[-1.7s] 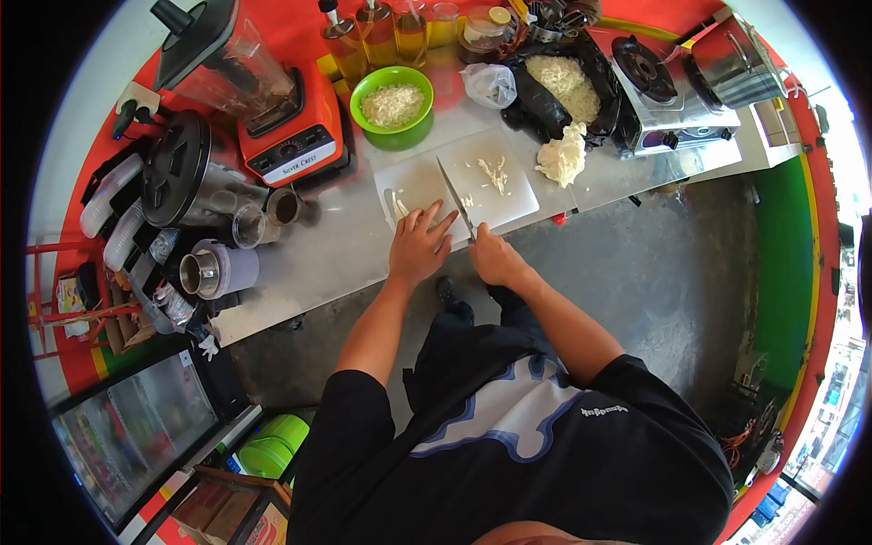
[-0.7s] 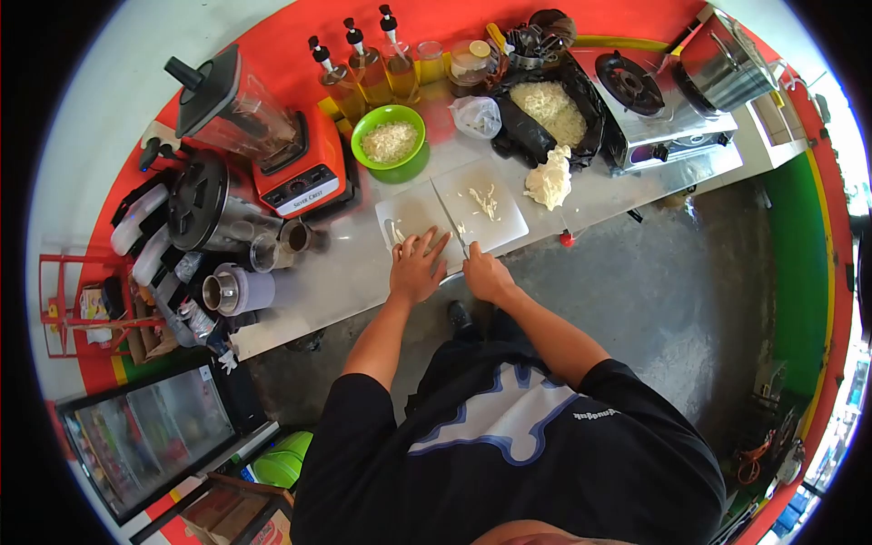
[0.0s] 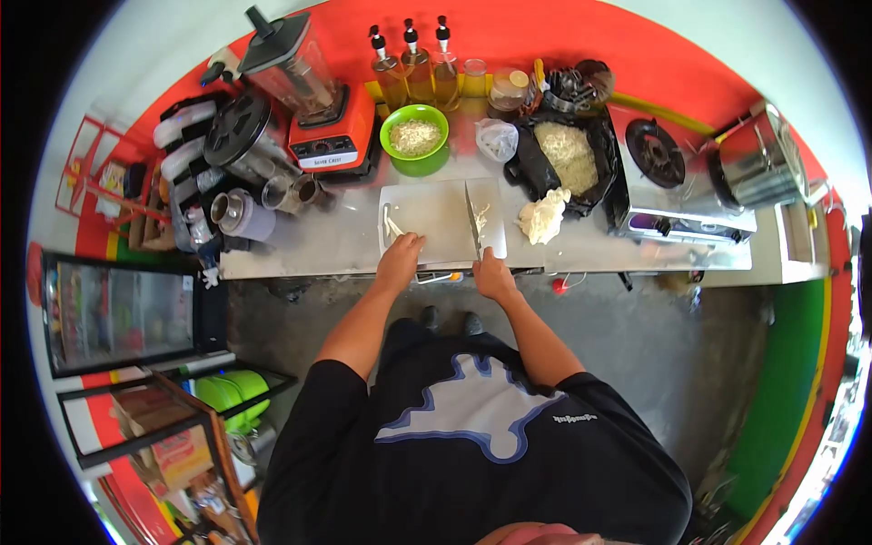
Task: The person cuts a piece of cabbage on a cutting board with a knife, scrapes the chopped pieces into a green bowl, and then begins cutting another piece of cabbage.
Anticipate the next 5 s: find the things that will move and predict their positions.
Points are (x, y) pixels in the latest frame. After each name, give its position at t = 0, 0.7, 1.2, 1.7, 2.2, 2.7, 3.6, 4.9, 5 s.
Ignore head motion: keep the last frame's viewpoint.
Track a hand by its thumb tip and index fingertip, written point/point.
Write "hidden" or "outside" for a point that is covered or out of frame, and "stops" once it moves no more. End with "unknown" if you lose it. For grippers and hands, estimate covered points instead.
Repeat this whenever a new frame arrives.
kitchen knife: (473, 222) (470, 225) (451, 221) (456, 225) (450, 228) (456, 233) (451, 232) (446, 229) (445, 228)
long pale cabbage strip: (396, 229) (427, 235) (411, 233) stops
left hand: (416, 250)/(425, 235) (424, 236)/(428, 223) (439, 237)/(448, 229) (441, 232)/(452, 231) (444, 228)/(445, 230) stops
right hand: (476, 257)/(488, 254) (483, 262)/(493, 250) (470, 257)/(477, 249) (474, 261)/(481, 251) (466, 262)/(478, 258) (470, 268)/(482, 264) (472, 274)/(475, 261) (464, 267)/(467, 252) (463, 265)/(466, 251)

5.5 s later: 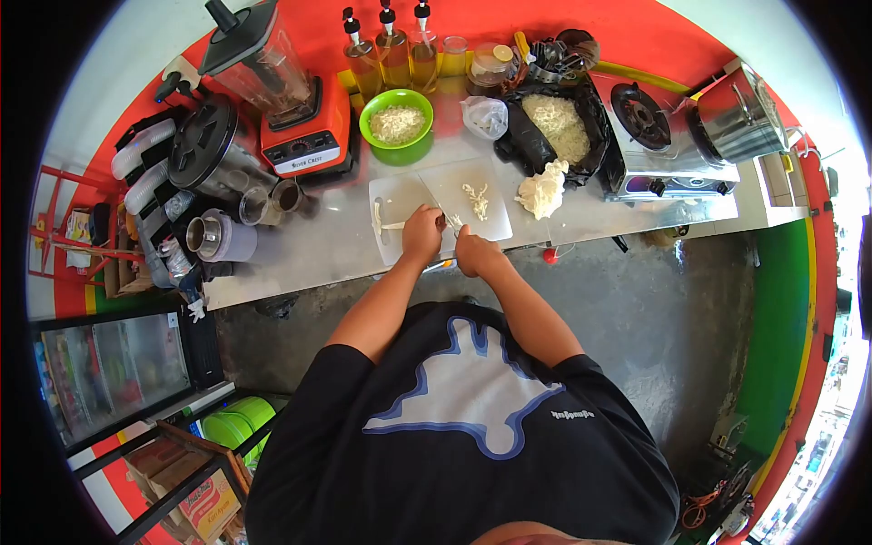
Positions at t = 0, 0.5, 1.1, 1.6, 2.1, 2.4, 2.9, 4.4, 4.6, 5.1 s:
left hand: (440, 220)/(440, 221) (442, 222)/(440, 221) (439, 225)/(439, 222) (440, 223)/(439, 221) (429, 236)/(430, 220) (426, 246)/(427, 224) stops
right hand: (469, 254)/(470, 237) (466, 257)/(470, 242) (462, 252)/(465, 237) (468, 251)/(471, 240) (465, 242)/(476, 236) (455, 250)/(465, 244) (453, 246)/(463, 237) (451, 251)/(461, 242) stops

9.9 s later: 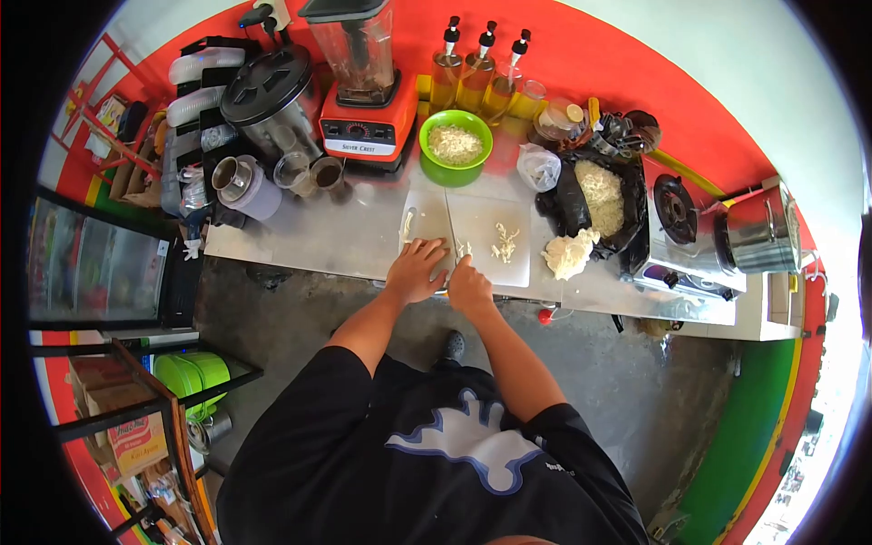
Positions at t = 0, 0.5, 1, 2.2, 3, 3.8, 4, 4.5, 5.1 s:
kitchen knife: (452, 230) (454, 237) (452, 240) (483, 242) (474, 243) (467, 241) stops
long pale cabbage strip: (426, 245) (431, 240) (430, 242) (426, 241) (452, 257) stops
left hand: (444, 269)/(446, 248) (448, 251)/(449, 247) (447, 251)/(448, 245) (420, 240)/(421, 235) (453, 259)/(455, 251) (459, 256)/(447, 254) stops
right hand: (454, 273)/(467, 263) (459, 284)/(468, 272) (457, 286)/(465, 274) (482, 288)/(491, 278) (470, 275)/(485, 277) (467, 284)/(482, 278) (470, 287)/(481, 280) stops

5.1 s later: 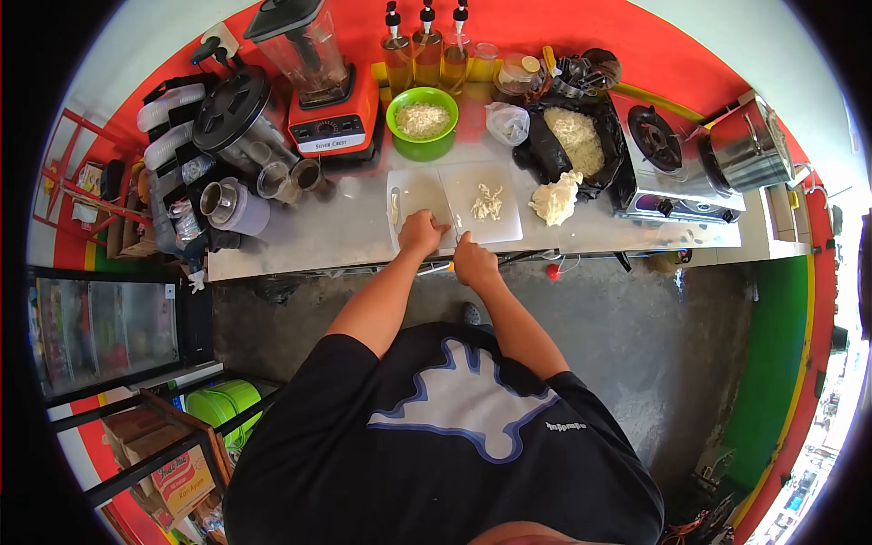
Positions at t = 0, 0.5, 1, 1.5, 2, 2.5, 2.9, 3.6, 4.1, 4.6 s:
kitchen knife: (450, 207) (451, 214) (447, 203) (445, 201) (445, 206) (445, 206) (466, 202) (452, 206) stops

